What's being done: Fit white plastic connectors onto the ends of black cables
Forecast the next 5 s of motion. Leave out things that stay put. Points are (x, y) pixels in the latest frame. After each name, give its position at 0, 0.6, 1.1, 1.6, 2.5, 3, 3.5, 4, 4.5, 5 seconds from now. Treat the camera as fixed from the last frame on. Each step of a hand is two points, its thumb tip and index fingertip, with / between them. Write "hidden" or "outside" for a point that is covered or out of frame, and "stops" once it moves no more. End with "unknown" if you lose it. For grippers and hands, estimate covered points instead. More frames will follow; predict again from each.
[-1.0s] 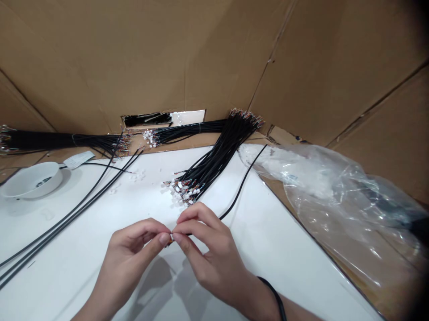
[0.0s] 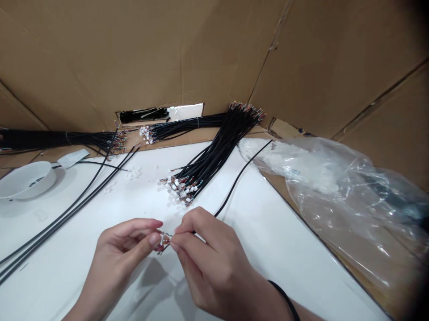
small white plastic connector: (162, 238) (165, 239) (165, 238) (156, 231) (149, 223) hidden hidden hidden hidden hidden
left hand: (160, 234)/(160, 226) (163, 239)/(162, 233) (164, 234)/(163, 230) (152, 229)/(150, 218) (147, 234)/(151, 218) (153, 223)/(154, 236) (158, 231)/(160, 246) (162, 234)/(161, 245) (159, 236)/(163, 241) (164, 242)/(168, 241)
right hand: (186, 247)/(176, 252) (183, 247)/(180, 257) (175, 240)/(170, 244) (171, 237)/(165, 235) (174, 231)/(169, 237) (174, 240)/(166, 244) (169, 237)/(166, 246) (169, 237)/(168, 247) (172, 230)/(168, 238) (175, 228)/(173, 234)

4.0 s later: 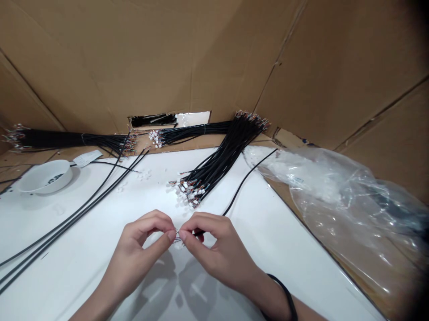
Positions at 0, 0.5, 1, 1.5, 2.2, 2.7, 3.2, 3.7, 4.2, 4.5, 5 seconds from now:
left hand: (176, 229)/(176, 240) (174, 231)/(178, 236) (178, 237)/(182, 236) (179, 230)/(179, 245) (183, 232)/(183, 235) (181, 230)/(183, 238) (181, 232)/(182, 240) (183, 233)/(184, 238) (184, 237)/(184, 234) (187, 240)/(185, 232) (181, 227)/(180, 228)
right hand: (183, 232)/(182, 241) (186, 226)/(183, 233) (189, 224)/(187, 230) (193, 233)/(191, 233) (195, 226)/(192, 234) (193, 232)/(193, 238) (194, 232)/(193, 238) (195, 229)/(195, 237) (192, 231)/(193, 239) (191, 228)/(191, 240) (184, 224)/(184, 235)

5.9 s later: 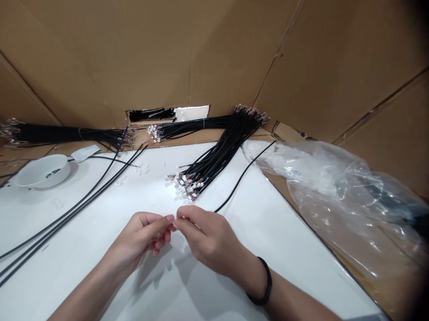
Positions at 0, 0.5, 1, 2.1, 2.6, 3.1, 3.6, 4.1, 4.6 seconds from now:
black cable: (228, 199) (229, 197) (228, 193) (235, 194) (237, 199) (235, 202) (233, 205) (230, 203) (234, 200)
small white plastic connector: (174, 218) (173, 218) (177, 218) (180, 209) (177, 216) (179, 221) (179, 219) (179, 220) (173, 217)
left hand: (178, 216)/(171, 239) (174, 215)/(168, 233) (179, 219)/(181, 227) (182, 214)/(183, 215) (181, 215)/(186, 219) (180, 220)/(185, 225) (180, 219)/(183, 224) (180, 222)/(183, 226) (174, 216)/(177, 225)
right hand: (182, 224)/(181, 228) (185, 225)/(181, 220) (188, 216)/(184, 217) (185, 204)/(182, 207) (188, 214)/(185, 218) (198, 227)/(191, 226) (198, 225)/(187, 225) (194, 223)/(180, 221) (185, 221)/(182, 219)

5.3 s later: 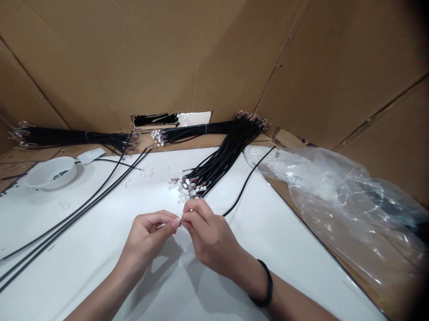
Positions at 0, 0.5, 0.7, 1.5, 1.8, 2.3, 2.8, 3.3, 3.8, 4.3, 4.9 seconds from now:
small white plastic connector: (179, 221) (180, 218) (182, 220) (174, 217) (175, 218) (173, 215) (172, 218) (171, 216) (170, 217) (170, 214) (171, 213)
left hand: (183, 221)/(183, 227) (183, 222)/(184, 215) (183, 221)/(183, 219) (174, 215)/(176, 223) (175, 217)/(176, 218) (175, 225)/(177, 211) (178, 226)/(176, 226) (180, 226)/(177, 225) (179, 229)/(175, 226) (180, 222)/(176, 226) (182, 226)/(178, 226)
right hand: (190, 223)/(183, 225) (184, 217)/(184, 221) (188, 226)/(184, 217) (188, 224)/(187, 222) (191, 227)/(187, 219) (192, 222)/(189, 218) (194, 219)/(190, 222) (194, 218)/(189, 218) (194, 218)/(188, 219) (194, 217)/(187, 217) (194, 215)/(188, 215)

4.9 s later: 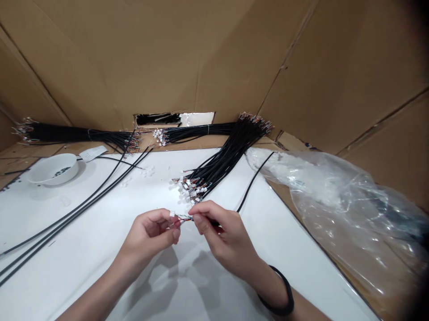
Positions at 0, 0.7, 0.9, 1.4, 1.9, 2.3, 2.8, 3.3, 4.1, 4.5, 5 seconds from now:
left hand: (183, 228)/(178, 227) (177, 223)/(177, 232) (178, 226)/(176, 233) (180, 229)/(176, 229) (177, 226)/(175, 228) (176, 221)/(175, 225) (178, 221)/(174, 222) (176, 220)/(170, 222) (177, 222)/(173, 222) (175, 222)/(171, 222) (174, 220)/(172, 218)

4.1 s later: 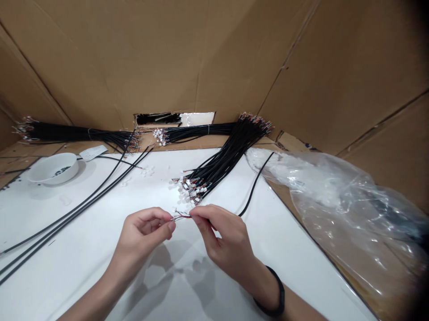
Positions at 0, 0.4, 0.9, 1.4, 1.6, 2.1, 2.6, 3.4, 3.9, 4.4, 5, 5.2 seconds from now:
black cable: (245, 208) (245, 208) (245, 207) (245, 207) (245, 207) (244, 207) (242, 207) (240, 207) (238, 208) (241, 208) (237, 209) (235, 206)
left hand: (177, 223)/(173, 223) (175, 223)/(171, 223) (174, 221)/(172, 219) (172, 217)/(173, 224) (172, 216)/(173, 223) (177, 222)/(178, 228) (176, 221)/(177, 226) (179, 221)/(179, 240) (182, 222)/(181, 240) (183, 225)/(182, 241) (179, 220)/(179, 226) (179, 218)/(180, 224)
right hand: (197, 218)/(191, 217) (197, 218)/(191, 216) (195, 219)/(191, 217) (196, 220)/(191, 218) (195, 220)/(190, 219) (196, 221)/(190, 220) (197, 220)/(190, 219) (196, 222)/(189, 224) (191, 225)/(184, 228) (188, 232)/(184, 233) (195, 226)/(185, 228) (193, 227)/(186, 226)

